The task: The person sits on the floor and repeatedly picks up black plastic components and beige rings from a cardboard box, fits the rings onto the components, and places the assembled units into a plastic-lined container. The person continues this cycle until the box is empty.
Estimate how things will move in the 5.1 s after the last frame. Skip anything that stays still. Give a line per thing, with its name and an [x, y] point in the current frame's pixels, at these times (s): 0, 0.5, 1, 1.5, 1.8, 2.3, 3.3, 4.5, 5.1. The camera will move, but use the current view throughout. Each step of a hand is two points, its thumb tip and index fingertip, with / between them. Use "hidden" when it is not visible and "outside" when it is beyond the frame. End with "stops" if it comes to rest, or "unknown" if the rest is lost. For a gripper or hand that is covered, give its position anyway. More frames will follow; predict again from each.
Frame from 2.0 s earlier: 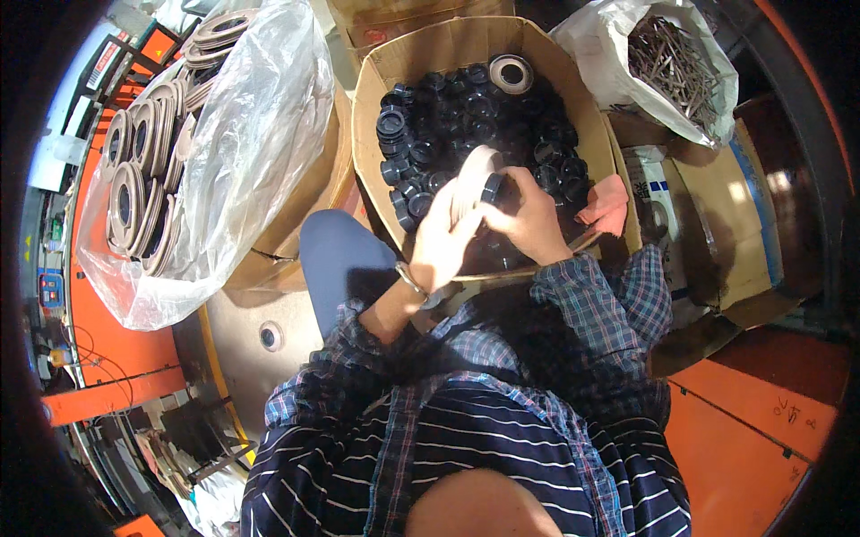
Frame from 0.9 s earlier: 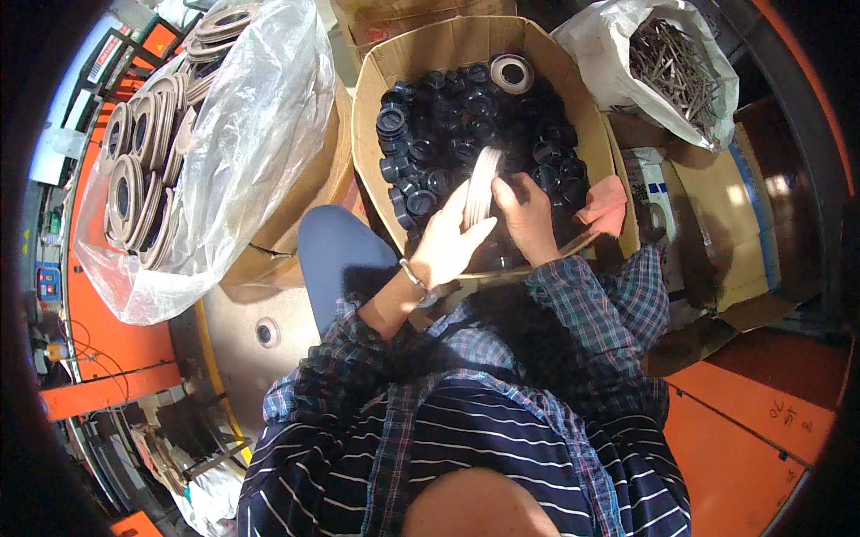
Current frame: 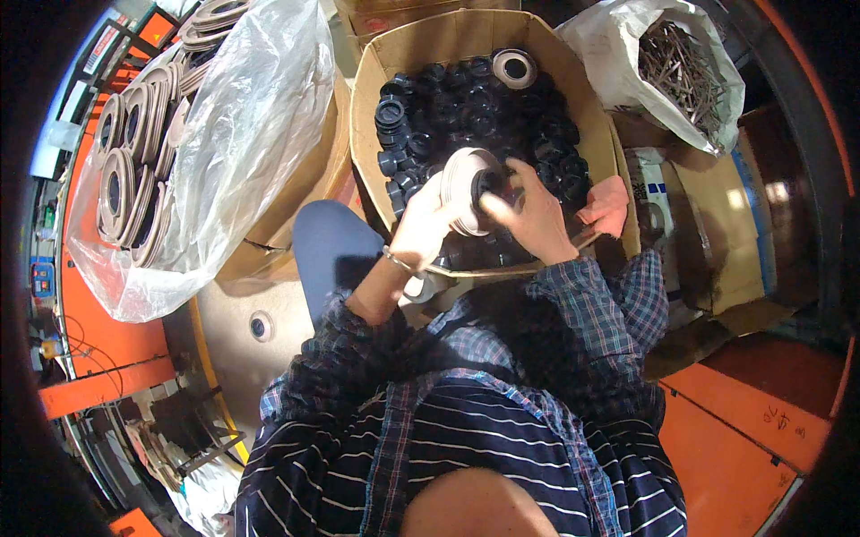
beige plastic ring: [470, 191] [496, 194] [480, 183] [497, 189] [488, 179] outside hidden hidden hidden
black plastic cap: [489, 191] [505, 195] [510, 188] [512, 197] hidden hidden hidden hidden hidden
beige plastic ring: [515, 68] [515, 68] [515, 68] [515, 68] [515, 68] [515, 68] [515, 70] [472, 199] [487, 198]
left hand: [466, 197]/[466, 176] [495, 233]/[494, 187] [483, 202]/[475, 173] [499, 232]/[490, 188] [489, 224]/[476, 178] [199, 72]/[196, 18] [516, 95]/[520, 75] [502, 198]/[504, 169] [488, 229]/[481, 198]
right hand: [488, 196]/[508, 168] [524, 175]/[494, 180] [490, 188]/[504, 180] [525, 170]/[493, 182] [492, 195]/[497, 166] [469, 211]/[479, 225] [535, 183]/[552, 173] [491, 228]/[499, 205] [501, 205]/[504, 187]

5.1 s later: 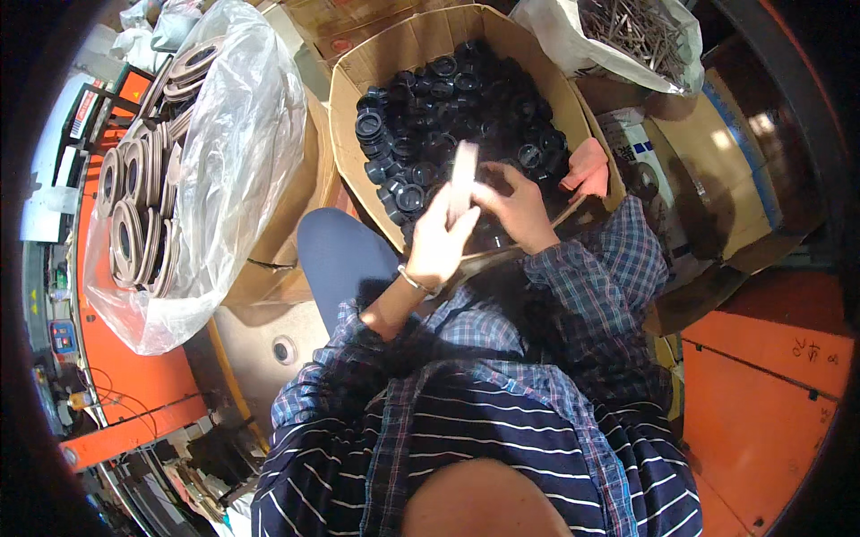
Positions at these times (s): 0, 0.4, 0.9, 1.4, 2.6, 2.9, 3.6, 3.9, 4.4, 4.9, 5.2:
beige plastic ring: [462, 181] [468, 190] [462, 212] [468, 195] [481, 184] [468, 182] [495, 182] [234, 51] [218, 49] hidden hidden
black plastic cap: [484, 188] [490, 189] [476, 206] [493, 196] [498, 195] [490, 185] [496, 180] [397, 119] [218, 47] hidden hidden
left hand: [470, 211]/[459, 183] [466, 201]/[459, 176] [463, 212]/[465, 184] [466, 188]/[461, 175] [476, 215]/[461, 184] [464, 202]/[453, 177] [477, 226]/[476, 187] [208, 174]/[179, 134] [89, 212]/[95, 218] [439, 176]/[443, 158] [416, 79]/[395, 75]
right hand: [477, 185]/[480, 170] [471, 195]/[490, 176] [461, 220]/[474, 181] [473, 191]/[482, 184] [492, 168]/[471, 188] [471, 199]/[488, 165] [496, 169]/[468, 172] [457, 210]/[466, 225] [463, 236]/[475, 232] [443, 163]/[447, 163] [473, 91]/[487, 91]

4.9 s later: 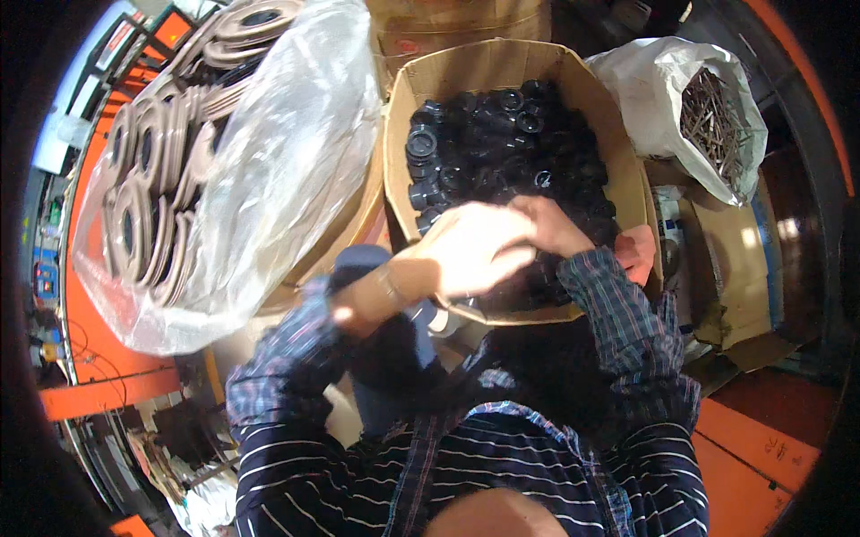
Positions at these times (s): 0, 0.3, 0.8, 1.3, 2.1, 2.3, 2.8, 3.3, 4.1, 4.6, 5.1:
pile of black plastic caps: [508, 168] [508, 168] [504, 187] [512, 203] [514, 196] [519, 194] [529, 183] stops
left hand: [514, 247]/[520, 226] [480, 107]/[457, 95] [483, 95]/[472, 100] [501, 157]/[496, 163] [510, 297]/[517, 273] [516, 260]/[521, 246] [531, 273]/[533, 259] [487, 375]/[490, 364] [719, 303]/[706, 295] [789, 348]/[781, 337] [782, 355]/[776, 345]
right hand: [504, 219]/[504, 216] [537, 137]/[549, 139] [530, 88]/[541, 94] [519, 151]/[511, 149] [547, 305]/[551, 277] [524, 323]/[523, 296] [490, 328]/[489, 314] [536, 398]/[537, 394] outside unknown

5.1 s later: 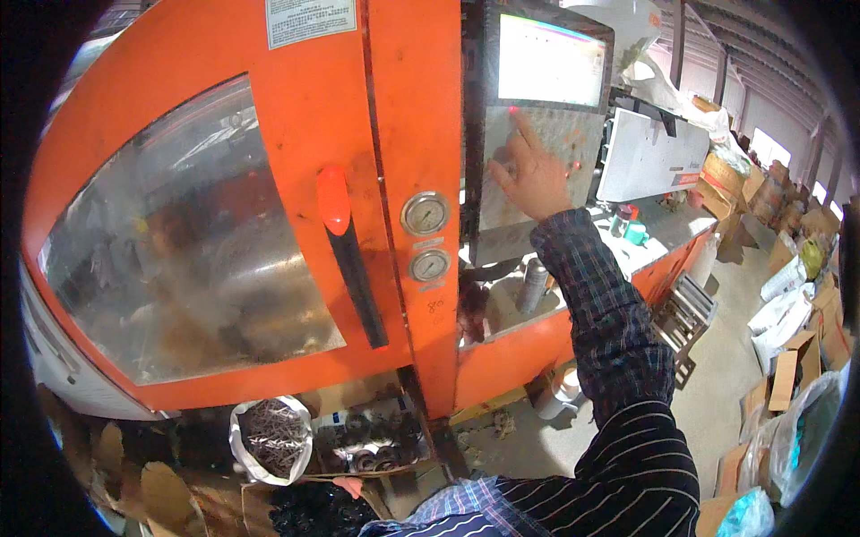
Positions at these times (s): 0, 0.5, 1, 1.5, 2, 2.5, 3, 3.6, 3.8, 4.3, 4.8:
left hand: [361, 465]/[358, 465] [364, 468]/[362, 469] [359, 478]/[357, 480] outside outside outside outside unknown
right hand: [496, 163]/[513, 153] [486, 410]/[483, 398] [502, 471]/[509, 470] [476, 472]/[481, 467] [387, 480]/[394, 477] outside outside outside outside unknown

